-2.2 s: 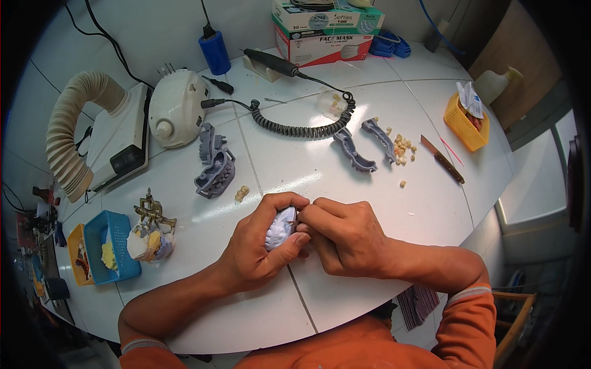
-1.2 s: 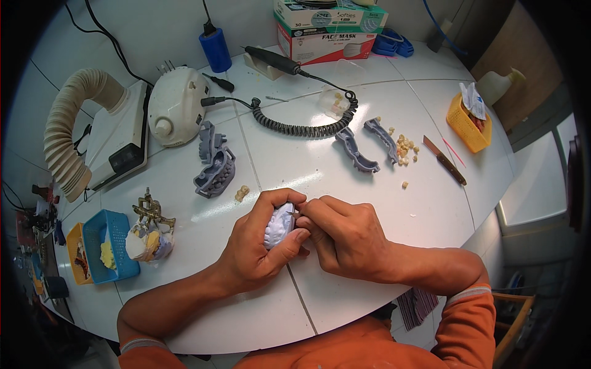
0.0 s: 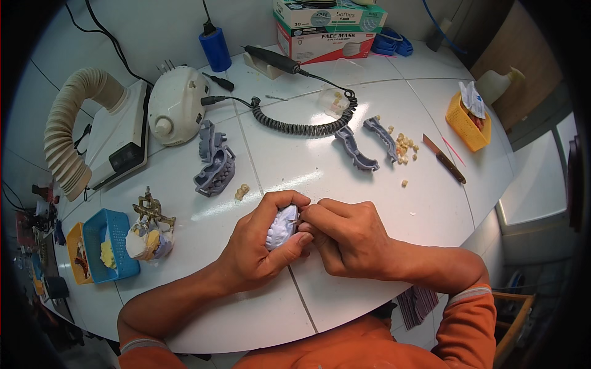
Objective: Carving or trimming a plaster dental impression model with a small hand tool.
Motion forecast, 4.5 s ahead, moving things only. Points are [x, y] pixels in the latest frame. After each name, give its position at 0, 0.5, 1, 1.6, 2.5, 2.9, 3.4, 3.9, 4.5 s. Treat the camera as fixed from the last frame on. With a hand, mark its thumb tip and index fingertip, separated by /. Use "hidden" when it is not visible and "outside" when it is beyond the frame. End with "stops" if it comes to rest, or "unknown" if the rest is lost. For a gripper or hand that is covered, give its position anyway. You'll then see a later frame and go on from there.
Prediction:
small metal carving scalpel: [298, 221] [300, 222] [300, 219] [299, 217] [301, 224] [301, 219] [300, 212] stops
right hand: [312, 233]/[308, 225] [314, 234]/[310, 225] [312, 231]/[311, 222] [309, 228]/[309, 219] [316, 234]/[313, 227] [310, 231]/[312, 222] [305, 222]/[309, 216] stops

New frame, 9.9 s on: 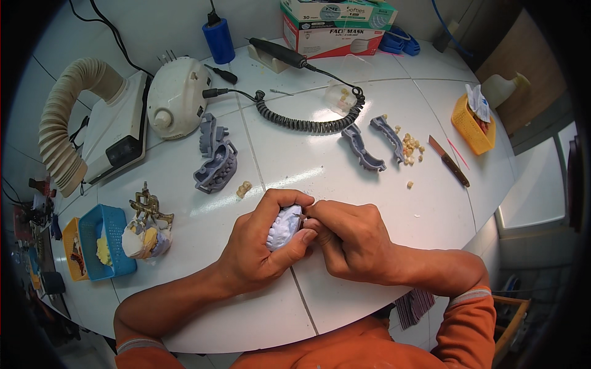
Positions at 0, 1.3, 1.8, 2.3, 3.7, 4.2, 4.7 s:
pale blue plaster dental model: [284, 227] [286, 229] [286, 231] [289, 232] [290, 234] [286, 224] [287, 213]
small metal carving scalpel: [304, 218] [305, 223] [306, 226] [308, 230] [307, 230] [314, 209] [315, 195]
left hand: [307, 234]/[305, 201] [313, 239]/[307, 204] [313, 243]/[308, 205] [317, 247]/[309, 203] [317, 249]/[313, 207] [316, 248]/[309, 199] [259, 196]/[304, 173]
right hand: [313, 230]/[315, 223] [319, 232]/[318, 230] [320, 235]/[317, 230] [321, 238]/[318, 232] [322, 240]/[322, 234] [322, 220]/[322, 218] [325, 205]/[324, 196]

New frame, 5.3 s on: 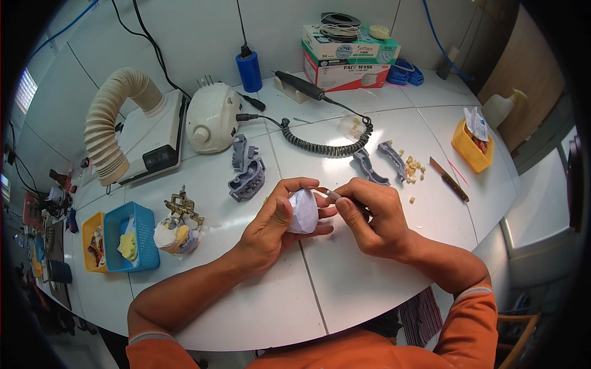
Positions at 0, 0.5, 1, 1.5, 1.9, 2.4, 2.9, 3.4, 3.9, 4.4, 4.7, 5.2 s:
pale blue plaster dental model: [303, 211] [300, 213] [298, 217] [299, 219] [299, 218] [298, 217] [298, 219] stops
small metal carving scalpel: [333, 196] [330, 216] [327, 222] [324, 228] [322, 227] [322, 228] [321, 229] [322, 228] [320, 231] stops
left hand: [282, 196]/[315, 183] [318, 235]/[313, 183] [319, 239]/[315, 190] [317, 235]/[312, 189] [316, 234]/[312, 189] [314, 234]/[310, 183] [315, 234]/[312, 191] [314, 234]/[309, 190] [314, 235]/[304, 186] [313, 236]/[304, 187] [313, 236]/[304, 190] [312, 236]/[305, 192]
right hand: [338, 200]/[336, 201] [335, 222]/[338, 222] [333, 230]/[333, 224] [328, 234]/[330, 227] [328, 235]/[329, 227] [327, 236]/[331, 229] [326, 237]/[330, 229] [325, 238]/[337, 235] [324, 239]/[337, 238] stops

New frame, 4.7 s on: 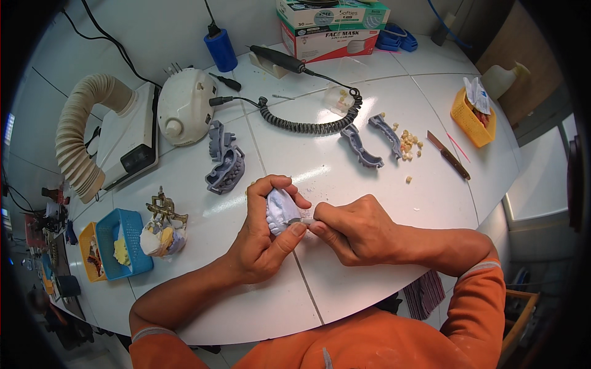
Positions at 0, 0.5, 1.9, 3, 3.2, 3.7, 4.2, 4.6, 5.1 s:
left hand: [300, 227]/[288, 177] [299, 227]/[288, 181] [298, 226]/[289, 188] [301, 224]/[296, 167] [298, 225]/[292, 164] unknown

